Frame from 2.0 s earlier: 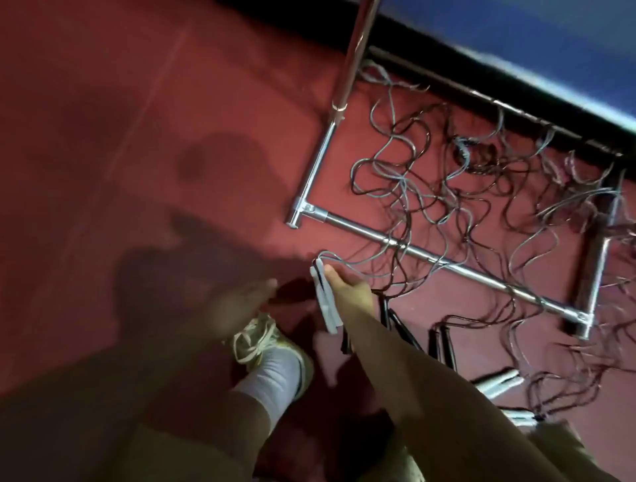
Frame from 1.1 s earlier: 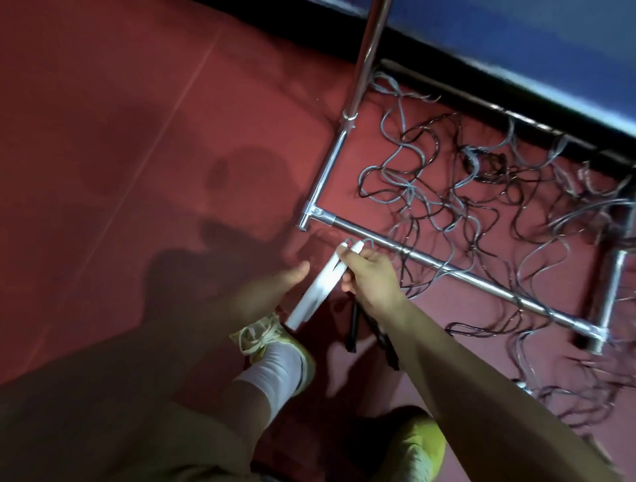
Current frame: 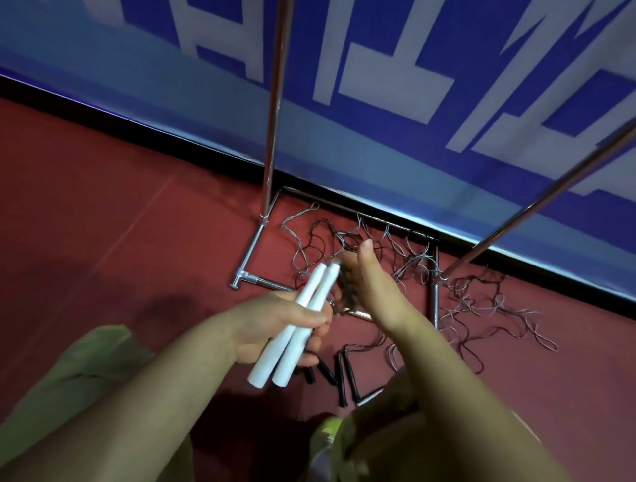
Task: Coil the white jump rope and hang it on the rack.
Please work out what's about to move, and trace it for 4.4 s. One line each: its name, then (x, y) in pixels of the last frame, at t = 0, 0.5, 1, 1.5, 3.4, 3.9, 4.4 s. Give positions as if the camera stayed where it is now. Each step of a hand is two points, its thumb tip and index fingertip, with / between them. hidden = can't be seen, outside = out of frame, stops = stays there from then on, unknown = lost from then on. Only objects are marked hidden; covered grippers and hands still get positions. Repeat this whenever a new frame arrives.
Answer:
white-handled jump rope with gray cord: (297, 324) (265, 266) (277, 316) (274, 288) (260, 287) (270, 322) (267, 288)
left hand: (329, 325)/(327, 323) (297, 259)/(308, 243) (294, 340)/(322, 334) (304, 286)/(307, 285) (284, 263)/(278, 283) (300, 316)/(295, 334) (296, 272)/(300, 295)
right hand: (358, 236)/(321, 283) (322, 237)/(301, 288) (296, 287)/(303, 280) (314, 247)/(292, 249) (312, 295)/(315, 294) (305, 281)/(303, 287) (310, 233)/(289, 261)

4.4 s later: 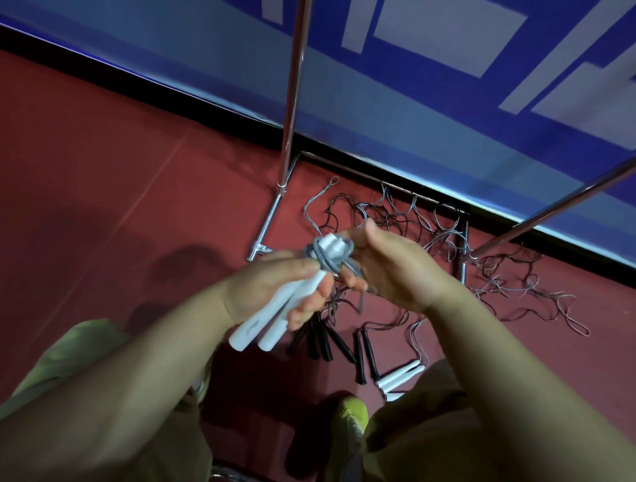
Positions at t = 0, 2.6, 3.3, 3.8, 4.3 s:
white-handled jump rope with gray cord: (296, 289) (320, 269) (346, 272) (340, 270) (342, 265)
left hand: (334, 276)/(335, 298) (321, 235)/(319, 289) (350, 285)/(324, 287) (346, 253)/(349, 302) (344, 270)/(314, 293)
right hand: (349, 222)/(320, 254) (353, 237)/(356, 284) (362, 236)/(379, 272) (368, 230)/(358, 256) (354, 234)/(345, 276)

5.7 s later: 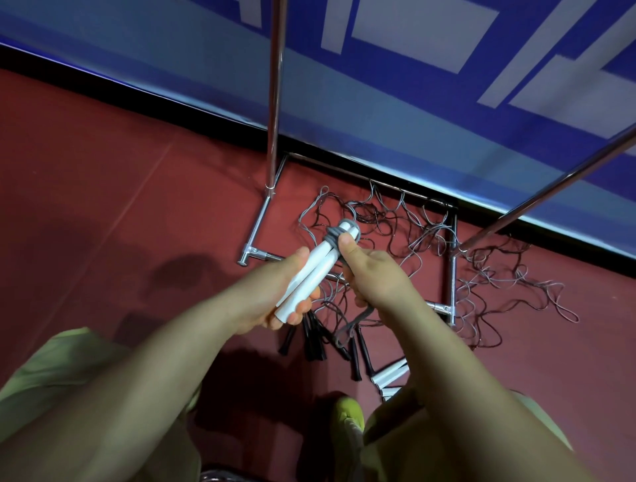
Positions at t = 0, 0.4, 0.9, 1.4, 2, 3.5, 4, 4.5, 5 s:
white-handled jump rope with gray cord: (318, 267) (326, 261) (335, 272) (322, 272) (326, 262) (321, 260) (327, 276) (329, 272) (322, 267)
left hand: (309, 247)/(316, 294) (324, 272)/(301, 271) unknown
right hand: (337, 233)/(349, 278) (333, 232)/(346, 270) (358, 249)/(333, 257) (346, 239)/(330, 262) (334, 235)/(335, 268) (336, 248)/(331, 297) (336, 245)/(337, 285) (340, 234)/(331, 286) (344, 245)/(351, 294)

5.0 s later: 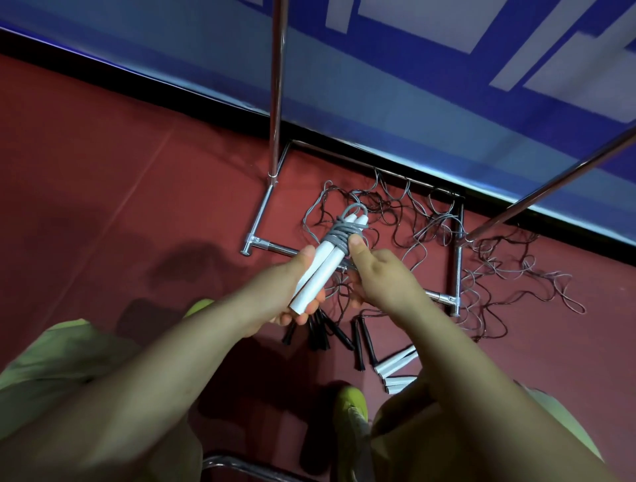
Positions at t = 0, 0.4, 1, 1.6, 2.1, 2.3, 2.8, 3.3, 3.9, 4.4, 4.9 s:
white-handled jump rope with gray cord: (327, 257) (331, 256) (346, 271) (337, 266) (337, 260) (336, 256) (337, 266) (333, 262) (334, 261) (345, 270) (331, 262)
left hand: (314, 246)/(324, 296) (324, 261)/(311, 271) (320, 250)/(359, 315) (325, 257)/(335, 295) (324, 268)/(318, 273) (329, 281)/(314, 263) (306, 235)/(349, 310) (317, 256)/(322, 297) (339, 286)/(320, 265) (311, 237)/(360, 326) (316, 254)/(326, 295)
right hand: (349, 235)/(357, 285) (349, 222)/(332, 273) (358, 234)/(351, 260) (358, 229)/(364, 274) (340, 234)/(345, 290) (338, 241)/(349, 269) (344, 244)/(341, 269) (342, 243)/(352, 282) (334, 244)/(329, 281) (356, 257)/(339, 267) (344, 240)/(352, 290)

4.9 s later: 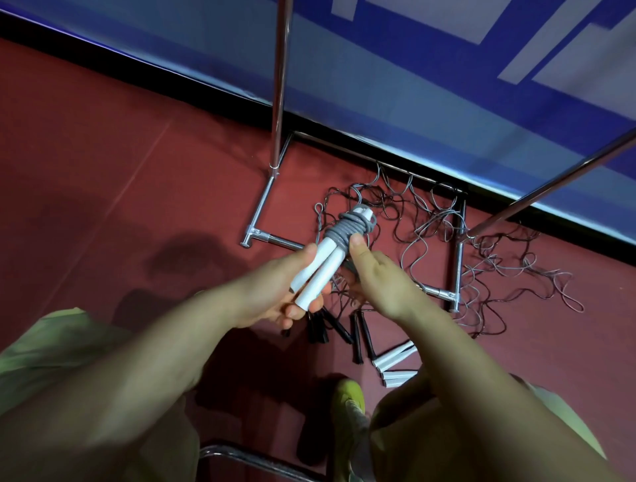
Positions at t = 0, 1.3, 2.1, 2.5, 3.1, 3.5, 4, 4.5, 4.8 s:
white-handled jump rope with gray cord: (333, 253) (345, 259) (332, 260) (342, 251) (357, 261) (350, 258) (340, 256) (338, 255) (334, 252)
left hand: (319, 246)/(327, 287) (325, 252)/(346, 308) (315, 248)/(328, 297) (322, 259)/(312, 273) (327, 247)/(357, 310) (326, 249)/(353, 316) (315, 243)/(347, 293) (317, 245)/(330, 297) (318, 241)/(314, 295)
right hand: (347, 231)/(353, 283) (348, 241)/(344, 258) (345, 239)/(342, 300) (341, 233)/(329, 282) (355, 246)/(337, 259) (355, 242)/(350, 260) (349, 233)/(350, 269) (348, 239)/(336, 264) (344, 239)/(341, 284)

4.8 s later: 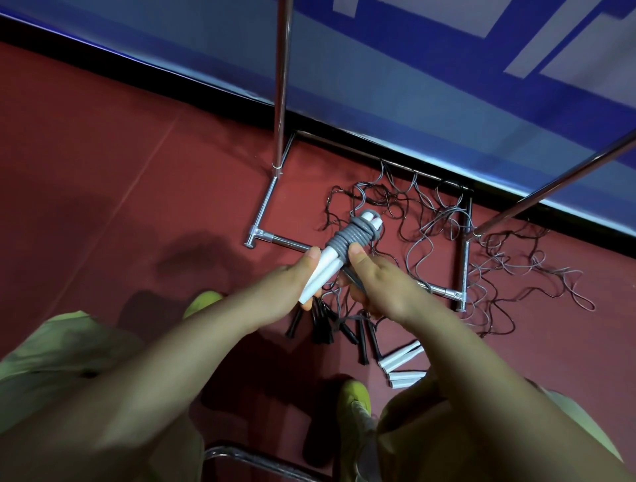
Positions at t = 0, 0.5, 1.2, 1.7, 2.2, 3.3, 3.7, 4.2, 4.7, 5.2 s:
white-handled jump rope with gray cord: (338, 252) (345, 256) (346, 255) (343, 252) (337, 251) (346, 251) (340, 253) (344, 258) (348, 257) (359, 254)
left hand: (321, 242)/(317, 296) (336, 267)/(311, 274) (320, 244)/(347, 300) (319, 240)/(350, 289) (320, 249)/(310, 290) (321, 238)/(352, 292) (325, 244)/(336, 292) (332, 258)/(323, 296) (334, 270)/(310, 288) (326, 245)/(378, 315)
right hand: (348, 240)/(345, 285) (346, 231)/(340, 278) (355, 231)/(338, 273) (354, 233)/(344, 275) (345, 240)/(342, 297) (357, 232)/(347, 262) (354, 239)/(347, 272) (347, 240)/(336, 292) (346, 237)/(340, 283) (368, 254)/(338, 270)

